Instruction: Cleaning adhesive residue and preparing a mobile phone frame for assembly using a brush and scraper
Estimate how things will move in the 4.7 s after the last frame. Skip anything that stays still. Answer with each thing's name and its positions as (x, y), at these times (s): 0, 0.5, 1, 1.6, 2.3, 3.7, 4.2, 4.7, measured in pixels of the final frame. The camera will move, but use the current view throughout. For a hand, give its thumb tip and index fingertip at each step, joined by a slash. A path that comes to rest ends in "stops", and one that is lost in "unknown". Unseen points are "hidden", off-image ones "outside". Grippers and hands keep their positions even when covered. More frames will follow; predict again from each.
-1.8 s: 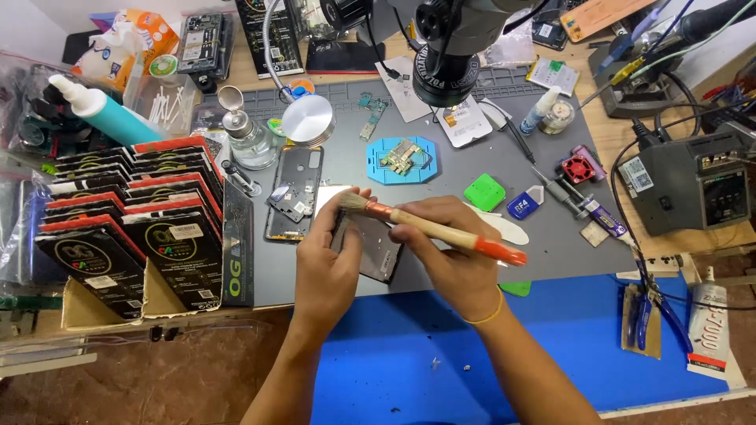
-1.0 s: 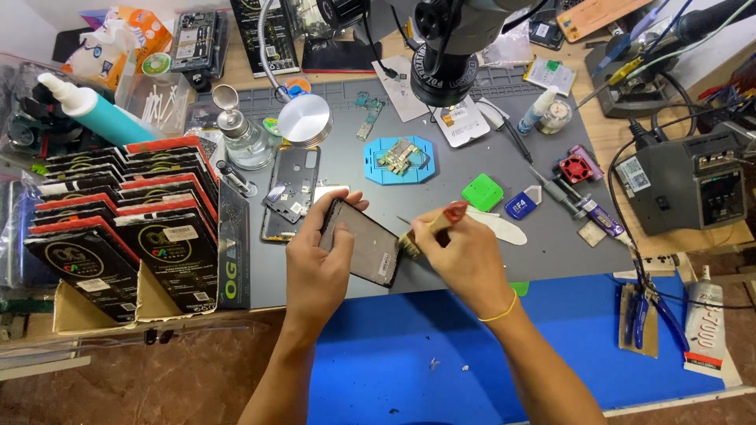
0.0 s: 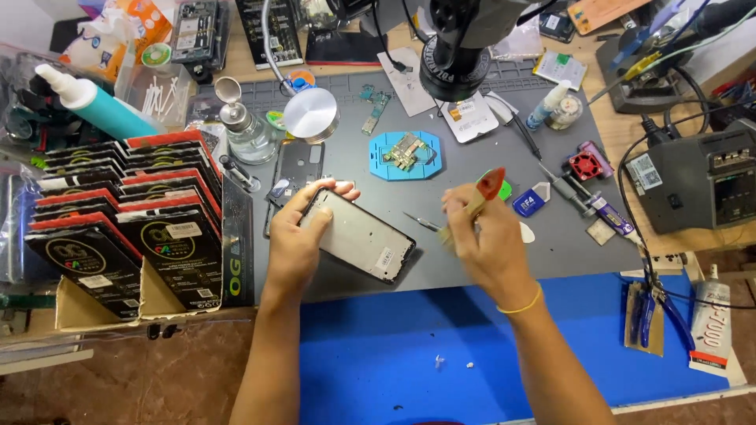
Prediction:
phone frame with silver plate: (358, 237) (362, 236) (357, 235) (361, 236) (371, 238) (377, 243) stops
wooden brush with red tip: (471, 208) (493, 228) stops
metal scraper knife: (432, 227) (432, 227) (432, 227) (432, 227) (449, 217) (480, 293) (462, 288) (473, 292)
left hand: (332, 211)/(339, 184) (336, 207)/(341, 181) (334, 206)/(340, 181) (333, 210)/(339, 181) (342, 211)/(348, 182) (352, 214)/(360, 188) stops
right hand: (451, 200)/(445, 208) (422, 218)/(420, 210) (378, 214)/(383, 216) (424, 207)/(417, 175) (460, 226)/(463, 223) (453, 277)/(447, 268) (440, 271)/(432, 264) (448, 277)/(439, 272)

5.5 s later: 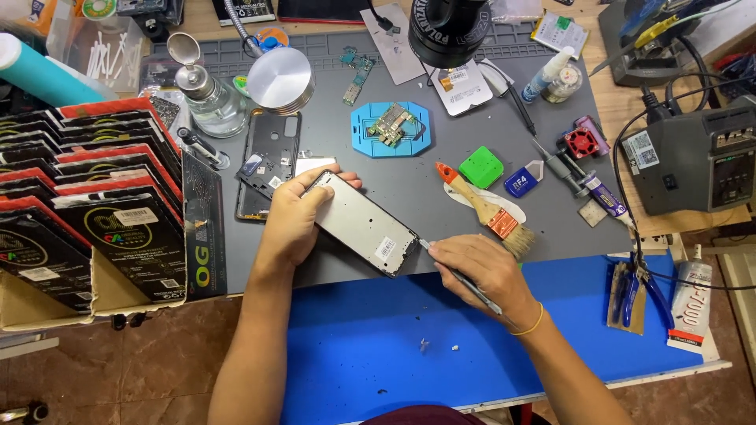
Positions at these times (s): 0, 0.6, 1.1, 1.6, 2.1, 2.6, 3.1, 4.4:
metal scraper knife: (465, 281) (465, 285) (446, 277) (455, 287) (450, 278) (422, 259) (401, 242) (372, 223)
right hand: (438, 262)/(432, 256) (435, 265)/(433, 260) (415, 254)/(414, 245) (426, 262)/(422, 256) (419, 252)/(418, 247) (392, 234)/(392, 229) (374, 220)/(374, 215) (349, 200)/(347, 197)

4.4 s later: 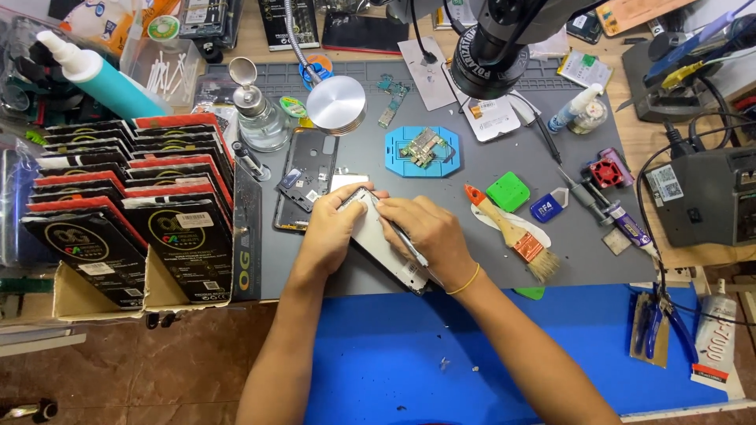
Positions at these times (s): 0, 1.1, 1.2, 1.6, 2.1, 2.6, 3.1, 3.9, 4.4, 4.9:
metal scraper knife: (404, 238) (420, 213) (421, 213) (448, 279) (478, 309) (482, 313) (488, 308) (481, 302) (475, 304) (462, 290)
right hand: (383, 216)/(381, 212) (392, 206)/(384, 194) (395, 206)/(386, 193) (417, 251)/(420, 251) (452, 280)/(450, 276) (456, 283)/(452, 277) (461, 281)/(454, 274) (455, 274)/(451, 269) (449, 272)/(447, 269) (438, 262)/(439, 258)

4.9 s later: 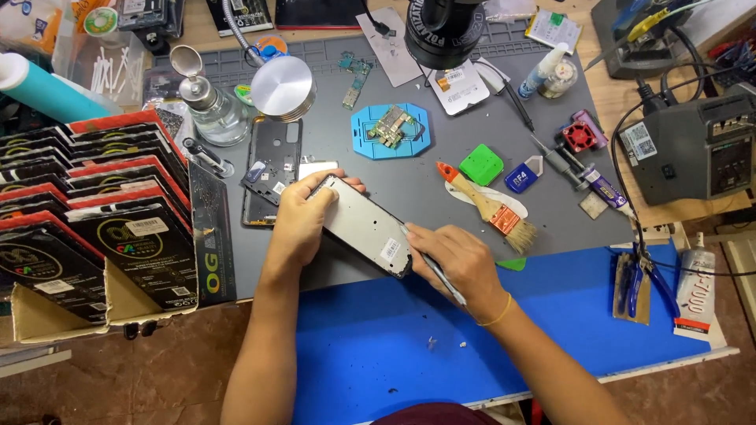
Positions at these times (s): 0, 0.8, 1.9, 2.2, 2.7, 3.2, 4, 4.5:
phone frame with silver plate: (364, 226) (359, 226) (364, 229) (365, 227) (365, 228) (366, 232) (384, 246) (383, 244)
wooden brush with red tip: (486, 207) (486, 207) (486, 207) (486, 207) (486, 207) (479, 202) (471, 250) (466, 245)
metal scraper knife: (438, 272) (414, 254) (449, 281) (460, 292) (445, 282) (436, 331) stops
left hand: (340, 196)/(354, 171) (340, 197)/(354, 172) (341, 198)/(353, 172) (341, 198)/(353, 173) (334, 198)/(345, 176) (335, 202)/(344, 170) (362, 220)/(369, 179) (362, 222)/(371, 181)
right hand: (412, 246)/(412, 241) (387, 228)/(383, 225) (420, 257)/(419, 252) (429, 267)/(427, 260) (441, 302)/(454, 287) (468, 211)/(489, 202) (426, 237)/(432, 214) (445, 239)/(446, 242)

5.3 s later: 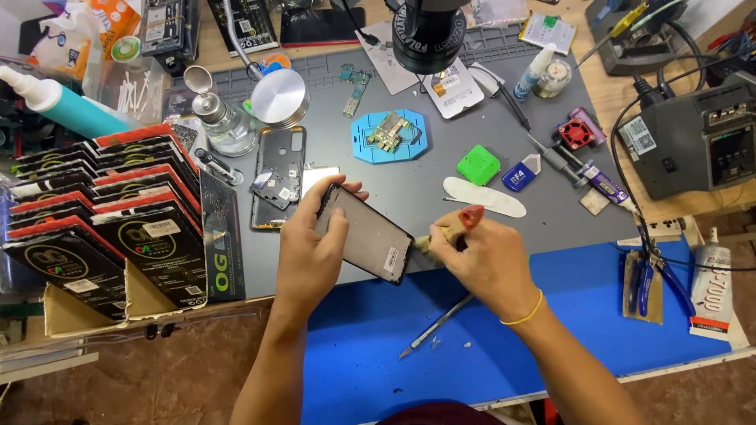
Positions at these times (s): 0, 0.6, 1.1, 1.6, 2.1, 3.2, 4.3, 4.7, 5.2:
phone frame with silver plate: (369, 235) (356, 233) (358, 224) stops
wooden brush with red tip: (450, 231) (446, 233) (495, 204) stops
metal scraper knife: (437, 323) (437, 323) (437, 323) (438, 317) (482, 229) (463, 267) (451, 236) (462, 240) (452, 238)
left hand: (337, 212)/(347, 176) (325, 209)/(335, 178) (323, 201)/(328, 173) (322, 196)/(333, 174) (328, 201)/(333, 173) stops
right hand: (435, 230)/(439, 230) (424, 233)/(430, 234) (476, 226)/(492, 187) (442, 318)/(441, 319) (491, 215)/(439, 223) (442, 254)/(435, 243) (438, 220)/(443, 227) (448, 237)/(436, 220) (424, 226)/(421, 219)

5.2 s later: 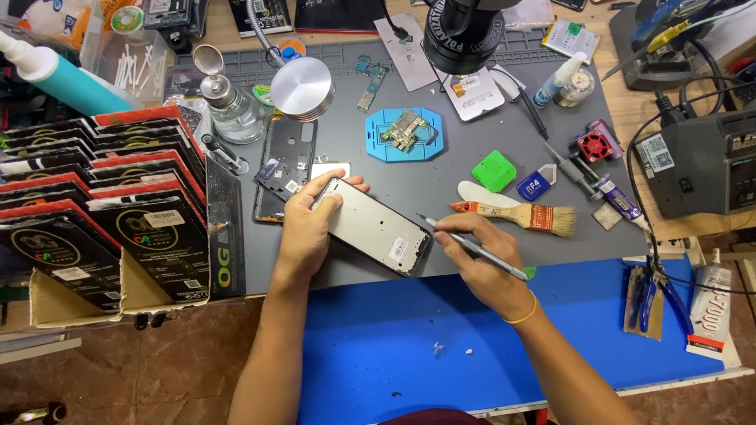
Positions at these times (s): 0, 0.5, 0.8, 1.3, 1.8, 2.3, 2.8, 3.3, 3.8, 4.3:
phone frame with silver plate: (373, 227) (366, 229) (365, 229) (365, 229) (367, 227) (374, 226) (372, 226) (373, 226) (350, 212) (350, 208)
metal scraper knife: (476, 249) (397, 192) (388, 189) (388, 189) (435, 205) (487, 242) (485, 253) (481, 259) (462, 237) (460, 238)
left hand: (339, 200)/(346, 171) (332, 199)/(338, 172) (337, 196)/(342, 169) (336, 197)/(342, 170) (342, 199)/(350, 170) (341, 200)/(349, 171) (339, 199)/(346, 171) (339, 200)/(346, 171) (316, 189)/(326, 157) (319, 180)/(327, 150)
right hand: (440, 232)/(437, 225) (358, 182)/(350, 175) (354, 182)/(345, 176) (355, 183)/(346, 178) (394, 204)/(385, 201) (441, 234)/(433, 234) (441, 238)/(434, 234) (439, 239)/(435, 241) (418, 221)/(411, 217) (412, 221)/(408, 220)

